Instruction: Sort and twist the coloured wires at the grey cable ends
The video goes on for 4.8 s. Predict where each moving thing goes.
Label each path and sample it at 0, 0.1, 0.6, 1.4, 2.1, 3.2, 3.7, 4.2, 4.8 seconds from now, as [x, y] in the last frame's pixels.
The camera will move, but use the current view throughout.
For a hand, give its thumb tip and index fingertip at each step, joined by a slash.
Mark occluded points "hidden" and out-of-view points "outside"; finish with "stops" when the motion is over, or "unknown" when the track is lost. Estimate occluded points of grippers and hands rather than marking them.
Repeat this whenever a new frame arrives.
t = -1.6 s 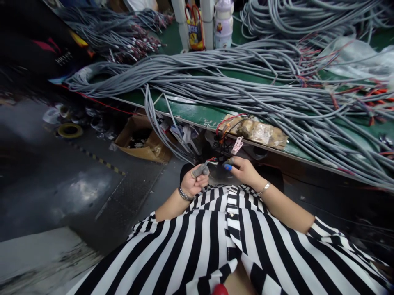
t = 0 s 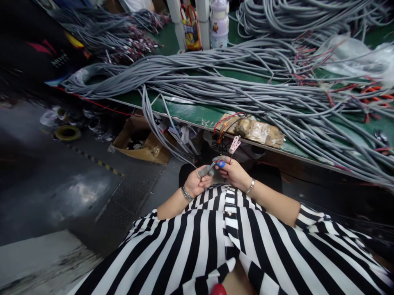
grey cable with coloured wire ends: [207, 169] [208, 170] [211, 179] [214, 177] [215, 151] [220, 151] [221, 153] [218, 165] [219, 157]
left hand: [210, 166]/[212, 173] [210, 169]/[210, 173] [214, 182]/[217, 179] [218, 181]/[220, 181] [218, 152]/[220, 150] [226, 152]/[227, 151] [225, 156]/[226, 153] [221, 165]/[223, 164] [222, 158]/[223, 155]
right hand: [216, 163]/[216, 162] [217, 165]/[218, 165] [223, 164]/[231, 169] [222, 172]/[229, 176] [238, 142]/[236, 152] [243, 133]/[236, 147] [245, 133]/[233, 147] [249, 140]/[236, 153] [241, 138]/[233, 150]

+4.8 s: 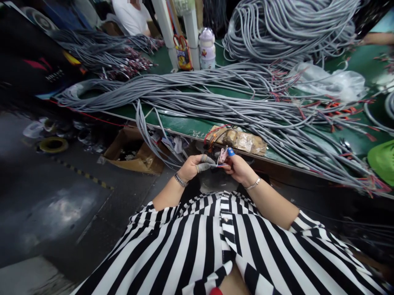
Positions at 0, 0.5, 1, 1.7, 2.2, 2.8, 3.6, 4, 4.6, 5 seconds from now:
left hand: [212, 166]/[213, 164] [214, 167]/[215, 166] [202, 190]/[204, 180] [197, 204]/[193, 206] [191, 191]/[193, 191] [194, 194]/[196, 190] [221, 200]/[222, 193] [222, 188]/[222, 184] [219, 188]/[220, 180] [216, 185]/[215, 180]
right hand: [228, 148]/[222, 159] [230, 147]/[223, 158] [236, 197]/[237, 200] [250, 204]/[248, 204] [245, 188]/[242, 186] [242, 189]/[240, 188] [230, 201]/[235, 209] [229, 196]/[227, 197] [226, 191]/[225, 188] [228, 188]/[228, 186]

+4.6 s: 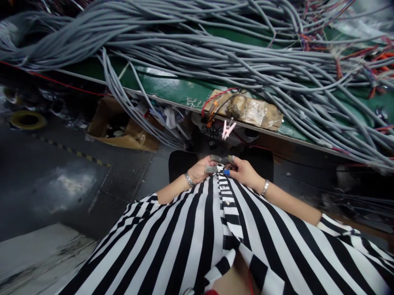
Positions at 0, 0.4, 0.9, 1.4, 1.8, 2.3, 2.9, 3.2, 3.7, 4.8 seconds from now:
grey cable with coloured wire ends: hidden hidden hidden hidden [230, 78] [198, 58] [203, 192] [183, 186] [185, 158] [205, 166]
left hand: [219, 169]/[220, 160] [215, 164]/[214, 158] [191, 157]/[190, 154] [207, 100]/[210, 92] [225, 93]/[230, 86] [215, 72]/[208, 81] [204, 178]/[195, 181] [202, 150]/[208, 148] [194, 150]/[198, 153] [212, 164]/[212, 166]
right hand: [226, 171]/[226, 168] [229, 169]/[229, 166] [242, 158]/[237, 156] [276, 107]/[270, 102] [285, 106]/[282, 97] [293, 104]/[283, 99] [266, 145]/[257, 142] [203, 184]/[203, 182] [209, 176]/[205, 176] [220, 158]/[219, 161]

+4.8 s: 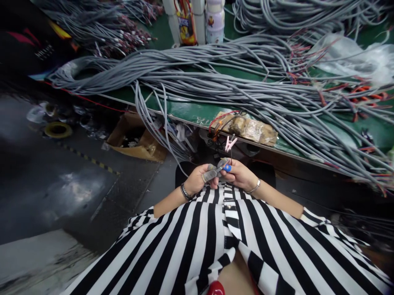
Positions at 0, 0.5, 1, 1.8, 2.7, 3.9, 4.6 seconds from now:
grey cable with coloured wire ends: [211, 174] [214, 177] [215, 176] [212, 157] [213, 162] [213, 158] [209, 170]
left hand: [217, 172]/[217, 175] [225, 182]/[225, 179] [223, 180]/[222, 178] [218, 156]/[218, 151] [219, 162]/[219, 158] [219, 157]/[220, 153] [215, 169]/[216, 165]
right hand: [224, 167]/[223, 170] [226, 177]/[230, 175] [227, 178]/[232, 181] [236, 138]/[229, 148] [241, 135]/[231, 148] [235, 131]/[227, 143] [243, 134]/[231, 148]

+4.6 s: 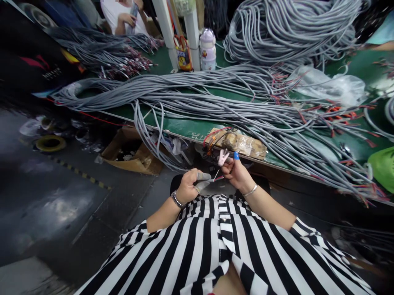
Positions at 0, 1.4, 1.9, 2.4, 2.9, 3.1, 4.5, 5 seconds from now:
grey cable with coloured wire ends: hidden hidden hidden [185, 115] [168, 184] [174, 191] [176, 182] [187, 188]
left hand: [210, 183]/[210, 178] [212, 182]/[214, 177] [207, 129]/[209, 122] [194, 110]/[190, 115] [168, 179]/[163, 182] [173, 177]/[173, 177] [203, 176]/[203, 179] [217, 177]/[216, 178]
right hand: [235, 149]/[224, 161] [235, 149]/[228, 161] [229, 161]/[226, 166] [213, 178]/[214, 180] [241, 159]/[233, 167] [209, 182]/[208, 188] [276, 142]/[274, 137] [299, 240]/[291, 236]

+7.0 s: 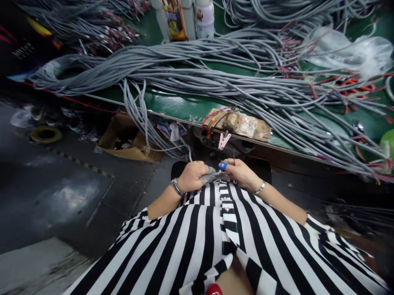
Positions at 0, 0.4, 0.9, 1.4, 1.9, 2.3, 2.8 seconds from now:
left hand: [215, 177]/[213, 177] [210, 177]/[212, 173] [212, 179]/[211, 177] [214, 185]/[215, 181] [214, 179]/[215, 174] stops
right hand: [218, 163]/[224, 168] [230, 167]/[228, 177] [224, 175]/[216, 174] [234, 160]/[240, 163] [228, 174]/[217, 175] [228, 174]/[218, 175] [221, 169]/[219, 168]

